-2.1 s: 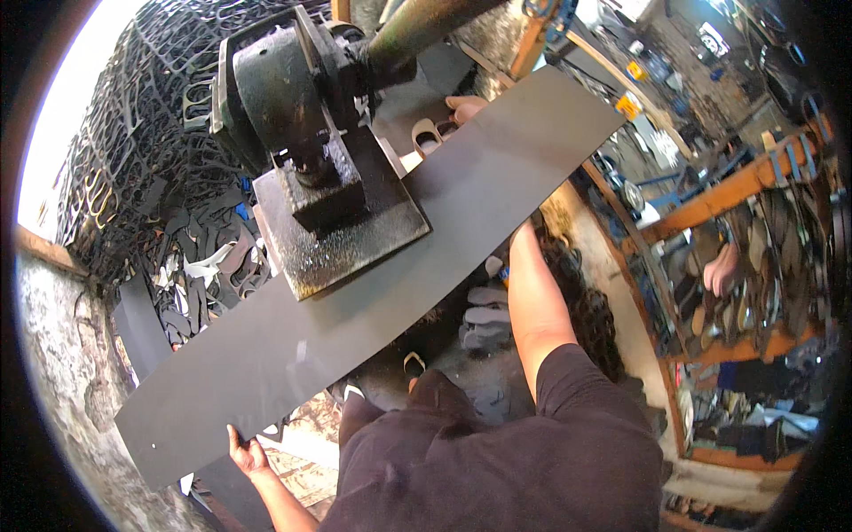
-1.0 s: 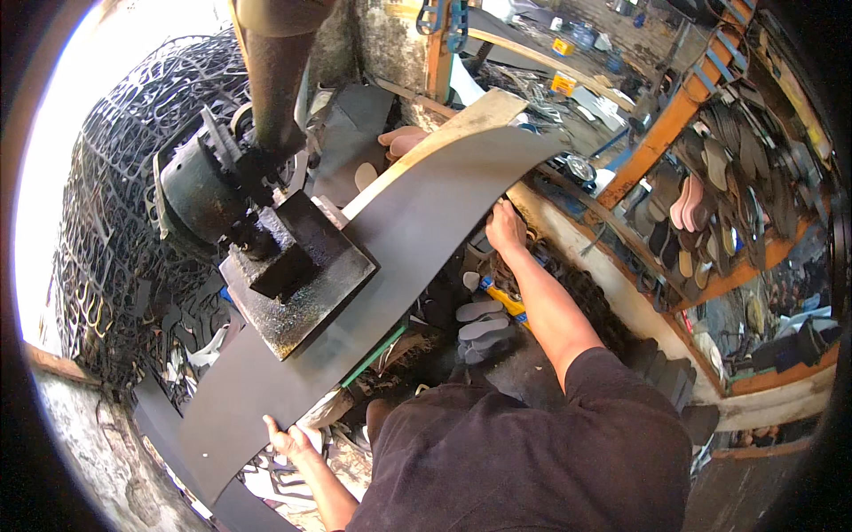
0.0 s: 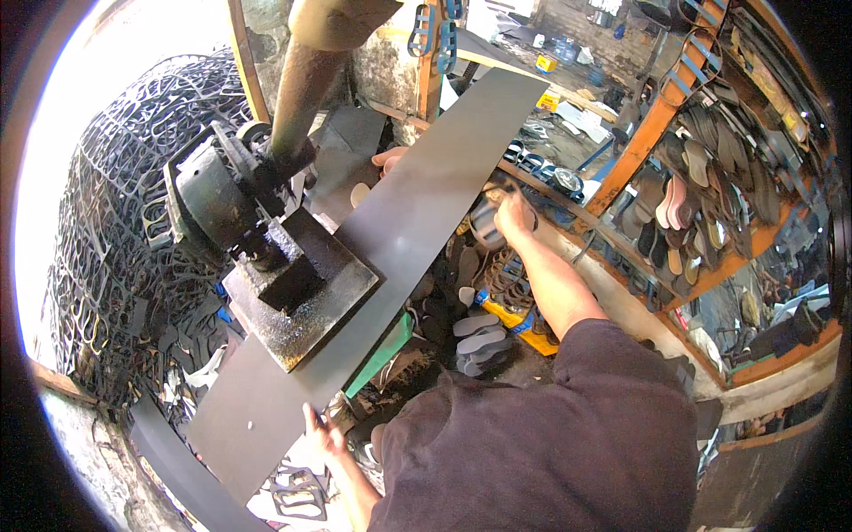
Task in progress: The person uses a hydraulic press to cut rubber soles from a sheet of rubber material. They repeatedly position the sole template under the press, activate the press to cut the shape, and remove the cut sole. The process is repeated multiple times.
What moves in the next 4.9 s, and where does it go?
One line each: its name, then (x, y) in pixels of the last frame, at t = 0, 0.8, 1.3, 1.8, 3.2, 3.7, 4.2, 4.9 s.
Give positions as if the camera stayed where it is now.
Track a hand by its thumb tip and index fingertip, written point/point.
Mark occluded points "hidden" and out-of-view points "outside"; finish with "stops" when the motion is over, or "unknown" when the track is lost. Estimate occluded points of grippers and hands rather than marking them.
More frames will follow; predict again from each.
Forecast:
long dark rubber sheet: (393, 259) (374, 250) (389, 268) (388, 274) (390, 290) (386, 296) (381, 297) (370, 252)
sole-shaped metal cutting die: (489, 219) (485, 273) (391, 238) (385, 220) (317, 363) (318, 361) (322, 360) (343, 347)
sole-shaped metal cutting die: hidden (510, 252) (411, 212) (410, 209) (431, 195) stops
left hand: (296, 417)/(299, 408) (268, 408)/(268, 405) (292, 398)/(283, 395) (275, 371)/(280, 374) (299, 359)/(278, 343) (297, 356)/(284, 342) (301, 356)/(285, 341) (274, 377)/(264, 367)
right hand: (503, 214)/(506, 210) (506, 275)/(510, 273) (418, 231)/(420, 227) (406, 257)/(411, 243) (351, 402)/(357, 357) (350, 395)/(352, 354) (353, 395)/(355, 352) (363, 351)/(375, 312)

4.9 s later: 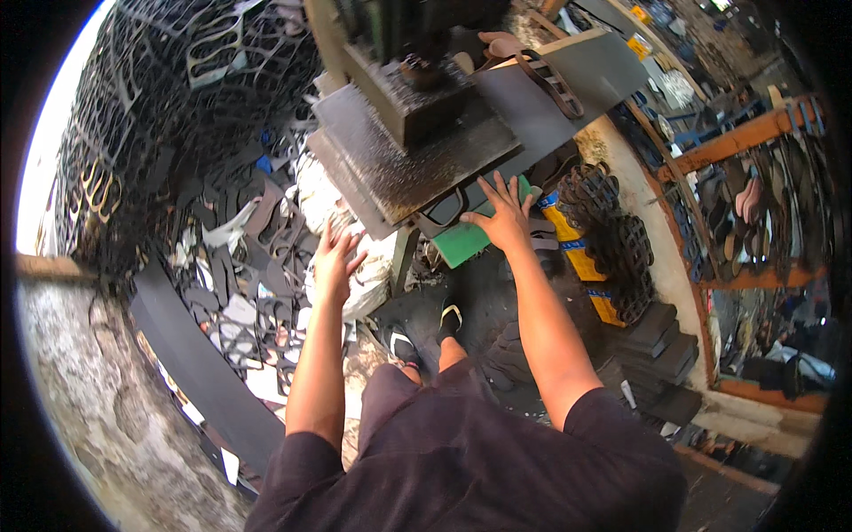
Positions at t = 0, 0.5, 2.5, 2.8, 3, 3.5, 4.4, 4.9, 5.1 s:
long dark rubber sheet: (526, 133) (526, 133) (526, 133) (526, 133) (526, 133) (525, 170) (544, 170) (557, 168) (522, 142)
sole-shaped metal cutting die: (437, 210) hidden (408, 211) (337, 236) (356, 228) (251, 340) (414, 306) (511, 274) (553, 182)
left hand: (346, 233)/(329, 220) (396, 55)/(364, 15) (430, 196)/(389, 204) (374, 234)/(338, 244) (349, 194)/(320, 208) (305, 330)/(200, 267) (433, 307)/(425, 257) (431, 226)/(390, 209) (394, 217)/(380, 206)
right hand: (462, 220)/(482, 181) (505, 170)/(521, 145) unknown

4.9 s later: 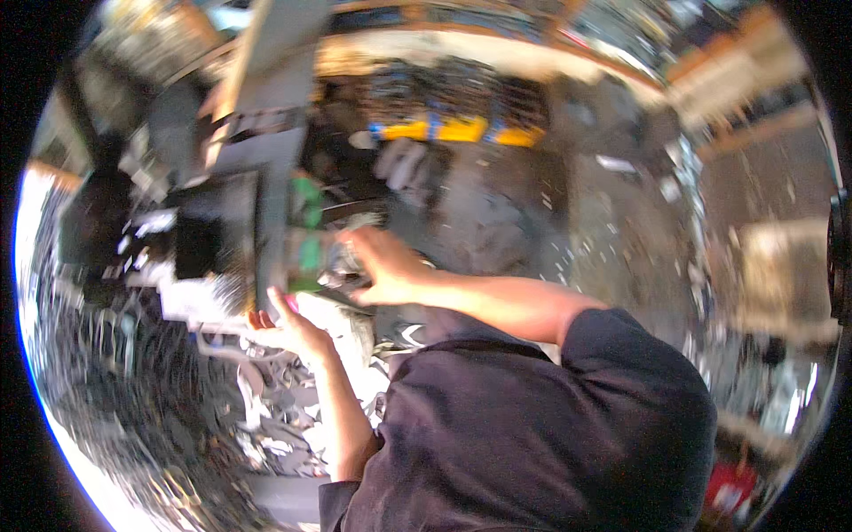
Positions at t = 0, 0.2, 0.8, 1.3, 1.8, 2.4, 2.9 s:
long dark rubber sheet: (277, 160) (256, 169) (278, 179) (263, 217) (265, 256) (265, 256) (248, 189)
sole-shaped metal cutting die: (349, 250) (303, 158) (252, 161) (244, 273) (277, 331) (287, 330) (292, 270)
left hand: (275, 293)/(255, 310) (270, 304)/(261, 306) (305, 346)/(306, 351) (289, 350)/(292, 350) (278, 354)/(278, 348) (280, 352)/(272, 350) (262, 320)/(258, 314)
right hand: (360, 292)/(348, 237) (326, 199)/(335, 163) (260, 153)/(265, 137) (294, 303)/(288, 278) (317, 347)/(294, 323) (345, 327)/(308, 308) (321, 252)/(293, 232)

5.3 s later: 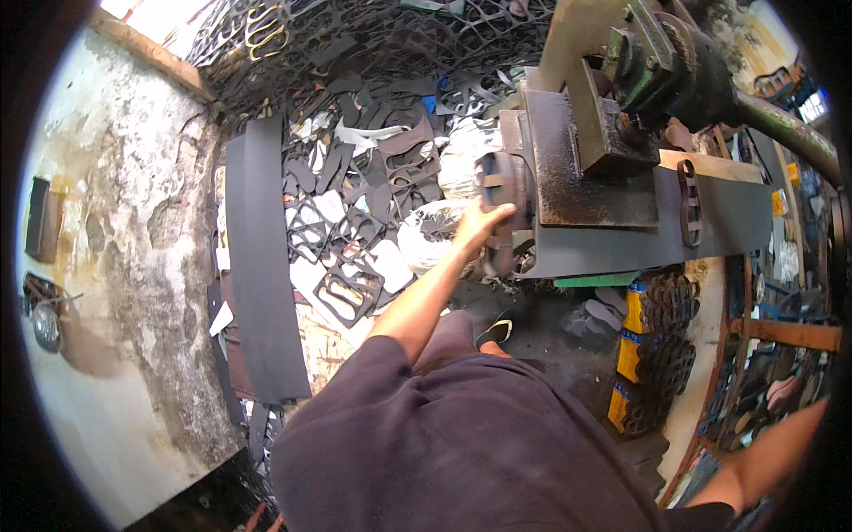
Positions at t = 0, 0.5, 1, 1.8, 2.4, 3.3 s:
long dark rubber sheet: (639, 246) (639, 246) (636, 237) (614, 243) (631, 243) (646, 230)
sole-shaped metal cutting die: (501, 213) (602, 219) (647, 200) (511, 223) (540, 233) (552, 236)
sole-shaped metal cutting die: (690, 203) (690, 203) (681, 190) (661, 201) stops
left hand: (508, 209)/(491, 198) (563, 255)/(530, 210) (509, 225)/(506, 209) (489, 236)/(492, 234) (524, 222)/(514, 200) (502, 205)/(493, 187)

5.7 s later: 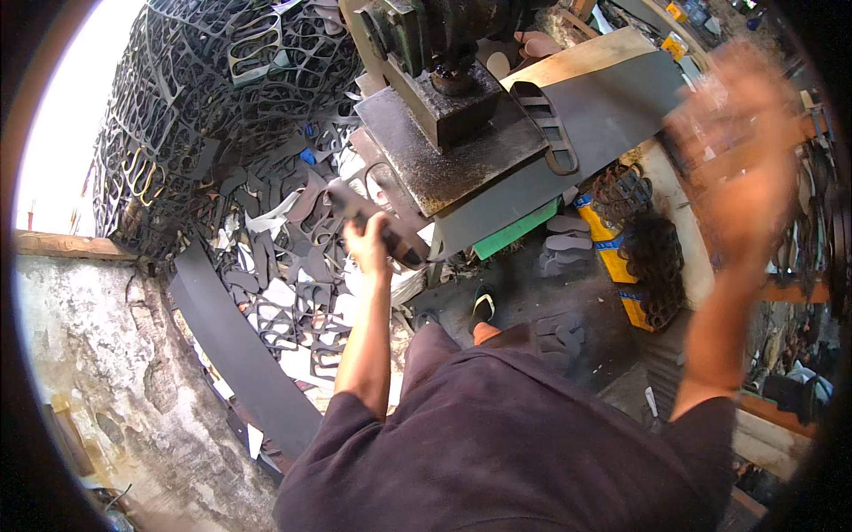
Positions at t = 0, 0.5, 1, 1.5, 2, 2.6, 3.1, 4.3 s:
long dark rubber sheet: (546, 173) (546, 173) (582, 163) (592, 142) (571, 143) (580, 131) (584, 132) (551, 183)
sole-shaped metal cutting die: (378, 223) (547, 171) (560, 119) (560, 119) (560, 119) (560, 119) (560, 119) (426, 222)
left hand: (387, 210)/(370, 207) (523, 225)/(475, 178) (448, 220)/(436, 211) (448, 230)/(434, 227) (453, 231)/(439, 227) (446, 222)/(433, 219) (440, 228)/(427, 216) (415, 222)/(408, 213)

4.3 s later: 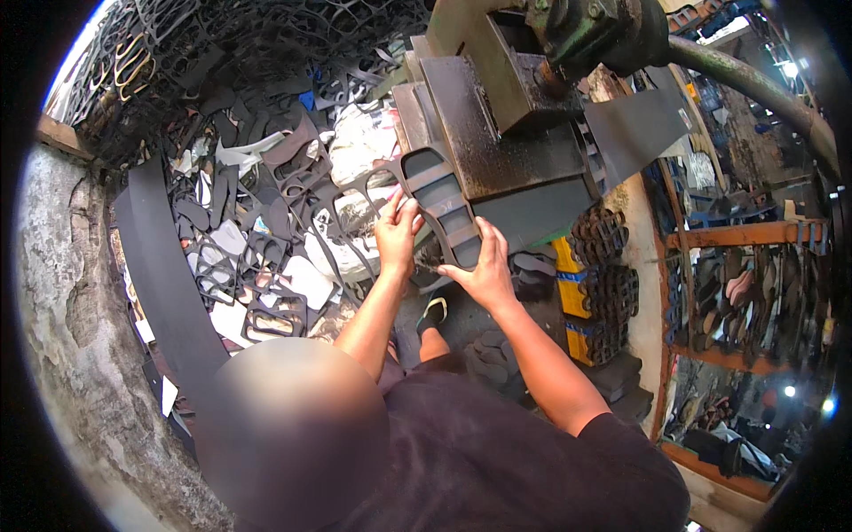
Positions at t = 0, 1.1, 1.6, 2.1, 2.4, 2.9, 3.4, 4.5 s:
long dark rubber sheet: (566, 197) (586, 160) (584, 128) (616, 148) stops
sole-shaped metal cutting die: (441, 206) (507, 200) hidden hidden hidden (461, 184) (425, 188) (504, 301)
long metal press lever: (759, 90) (759, 90) (759, 90) (662, 175) (621, 205) (686, 177) (791, 125) hidden
left hand: (416, 204)/(405, 193) (401, 191)/(389, 178) (496, 116)/(468, 81) (750, 240)/(744, 220) (589, 271)/(609, 253) (439, 210)/(438, 201) (396, 189)/(368, 183) (465, 307)/(455, 249)
right hand: (448, 264)/(474, 228) (511, 221)/(529, 194) (529, 199)/(538, 188) (746, 245)/(771, 261) (579, 264)/(612, 263) unknown

